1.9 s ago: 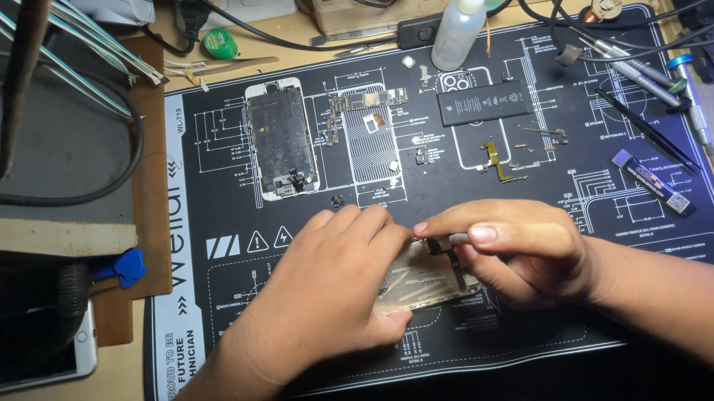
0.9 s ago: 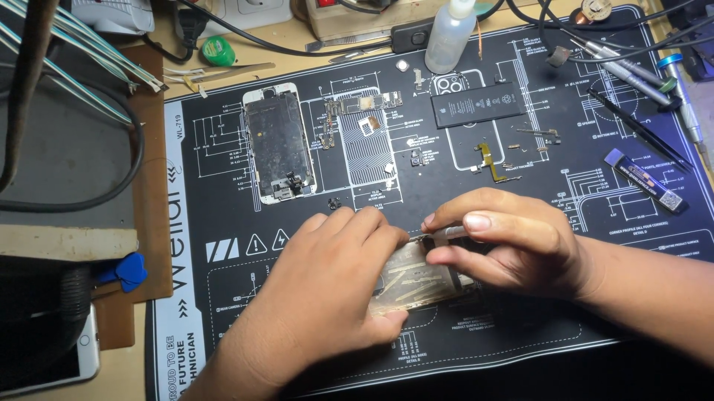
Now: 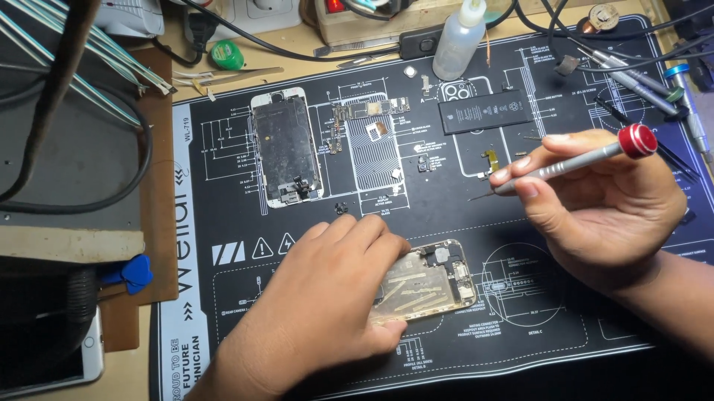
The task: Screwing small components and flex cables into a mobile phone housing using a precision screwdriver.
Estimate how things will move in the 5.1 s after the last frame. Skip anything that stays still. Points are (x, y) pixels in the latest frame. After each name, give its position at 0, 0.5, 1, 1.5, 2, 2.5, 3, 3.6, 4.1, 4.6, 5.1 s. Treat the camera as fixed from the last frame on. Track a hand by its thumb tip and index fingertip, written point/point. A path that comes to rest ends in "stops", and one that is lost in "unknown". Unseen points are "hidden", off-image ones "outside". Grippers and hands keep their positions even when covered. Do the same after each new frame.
silver precision screwdriver with red cap: (563, 167) (506, 173) (506, 178) (492, 232) (539, 202) (511, 250) (475, 251) (466, 272) (464, 272) (462, 268) (466, 258)
left hand: (402, 325)/(400, 257) (399, 328)/(396, 261) (400, 326)/(399, 258) (400, 327)/(397, 260) (401, 326)/(399, 257) (400, 320)/(395, 265) (401, 322)/(394, 266) (400, 322)/(390, 269) (399, 322)/(392, 267) stops
right hand: (517, 188)/(548, 150) (474, 182)/(501, 165) (470, 190)/(479, 171) (454, 225)/(440, 210) (497, 205)/(483, 183) (480, 266)/(540, 234) (457, 272)/(497, 239) (475, 282)/(456, 263) (467, 289)/(472, 279) (474, 292)/(475, 270) (459, 272)/(487, 247)

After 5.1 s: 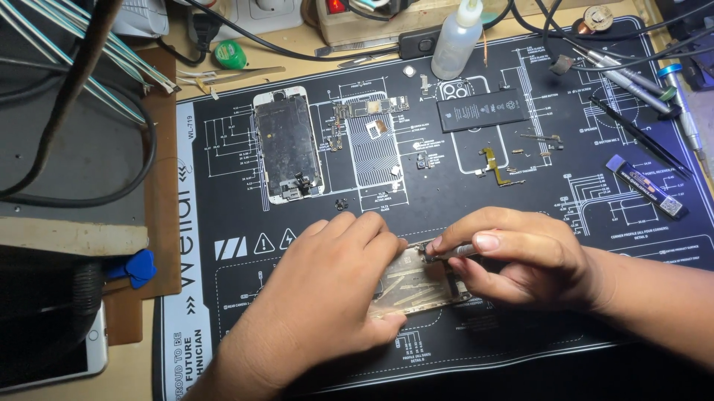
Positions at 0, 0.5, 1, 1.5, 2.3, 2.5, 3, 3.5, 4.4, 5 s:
silver precision screwdriver with red cap: (463, 251) (540, 161) (502, 178) (503, 204) (533, 198) (549, 206) (500, 209) (497, 212) (482, 232) (484, 238)
right hand: (456, 266)/(482, 238) (504, 185)/(522, 144) (474, 196)/(478, 171) (469, 207)/(466, 199) (501, 206)/(485, 194) (504, 213)/(522, 170) (479, 231)/(533, 181) (475, 231)/(532, 187) (481, 246)/(503, 229) (473, 256)/(514, 224)

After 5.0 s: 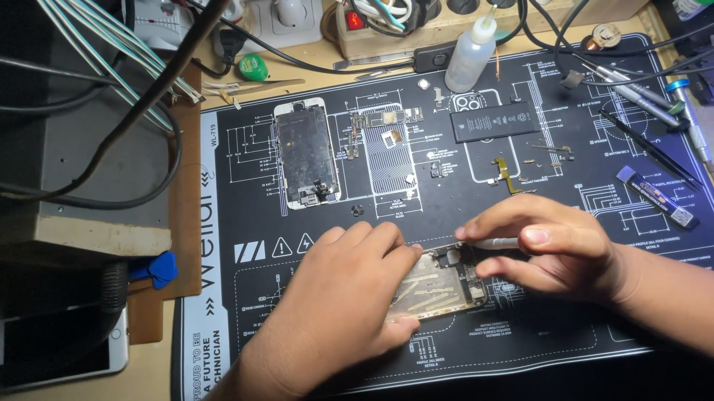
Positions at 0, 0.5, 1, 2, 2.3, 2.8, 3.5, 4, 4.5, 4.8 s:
silver precision screwdriver with red cap: (500, 243) (498, 256) (504, 235) (506, 221) (509, 218) (509, 204) (505, 189) (505, 194) (507, 224) (508, 218)
right hand: (488, 261)/(530, 229) (501, 268)/(524, 258) (499, 249)/(530, 224) (500, 243)/(541, 200) (502, 242)/(539, 195) (499, 236)/(537, 174) (498, 219)/(521, 145) (496, 226)/(527, 157) (486, 248)/(535, 207) (488, 245)/(535, 194)

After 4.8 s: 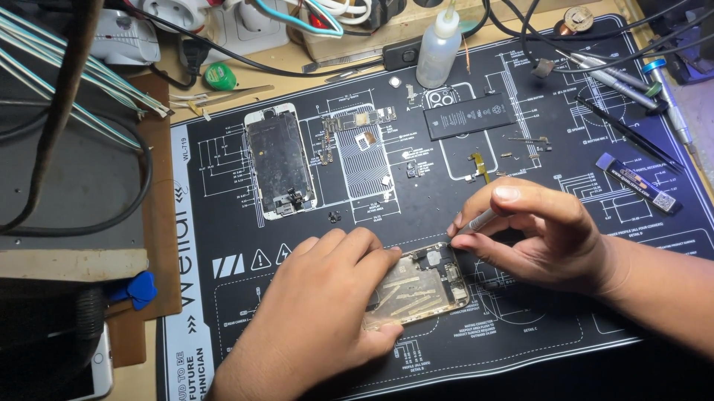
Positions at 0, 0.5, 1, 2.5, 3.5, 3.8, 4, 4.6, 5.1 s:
silver precision screwdriver with red cap: (480, 219) (478, 203) (478, 193) (474, 181) (475, 188) (477, 189) (476, 188) (468, 181) (477, 173)
right hand: (464, 246)/(501, 195) (469, 239)/(497, 169) (475, 221)/(495, 144) (472, 210)/(484, 128) (471, 217)/(484, 138) (475, 217)/(490, 141) (473, 216)/(489, 142) (467, 208)/(472, 126) (473, 203)/(487, 119)

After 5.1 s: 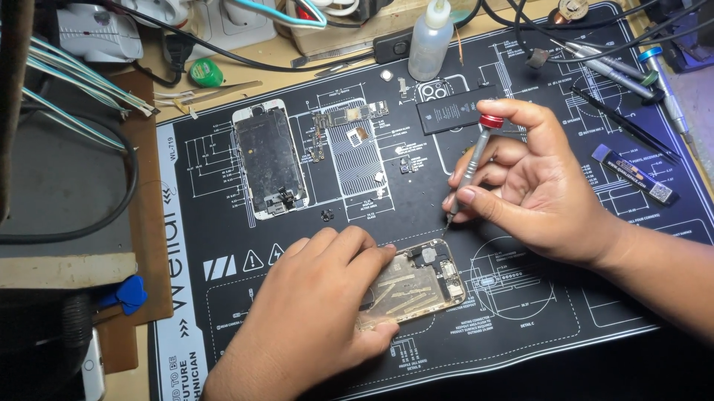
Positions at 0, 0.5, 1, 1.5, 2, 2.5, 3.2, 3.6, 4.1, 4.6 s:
silver precision screwdriver with red cap: (471, 168) (512, 133) (501, 152) (491, 221) (508, 182) (536, 229) (479, 254) (473, 261) (477, 256) (489, 276)
right hand: (467, 199)/(480, 112) (496, 157)/(550, 63) (478, 175)/(480, 142) (458, 213)/(452, 203) (479, 193)/(469, 186) (530, 218)/(513, 195) (471, 270)/(502, 242) (468, 280)/(488, 257) (476, 275)/(485, 264) (502, 293)/(460, 265)

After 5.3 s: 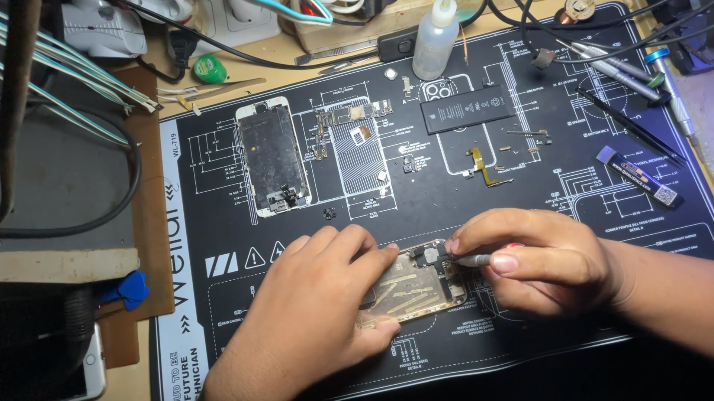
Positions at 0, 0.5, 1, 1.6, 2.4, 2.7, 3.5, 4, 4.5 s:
silver precision screwdriver with red cap: (476, 261) (492, 250) (540, 160) (521, 170) (520, 215) (525, 209) (540, 210) (517, 244) (477, 269)
left hand: (393, 328)/(393, 253) (393, 326)/(393, 252) (393, 326)/(392, 251) (394, 329)/(393, 251) (394, 328)/(391, 251) (393, 328)/(391, 253) (394, 328)/(392, 253) (409, 326)/(391, 251) (389, 280)/(387, 273)
right hand: (484, 276)/(495, 262) (486, 266)/(520, 239) (497, 172)/(507, 164) (485, 183)/(492, 178) (484, 213)/(486, 203) (484, 208)/(477, 198) (495, 212)/(494, 199) (489, 269)/(586, 178) (471, 280)/(503, 260)

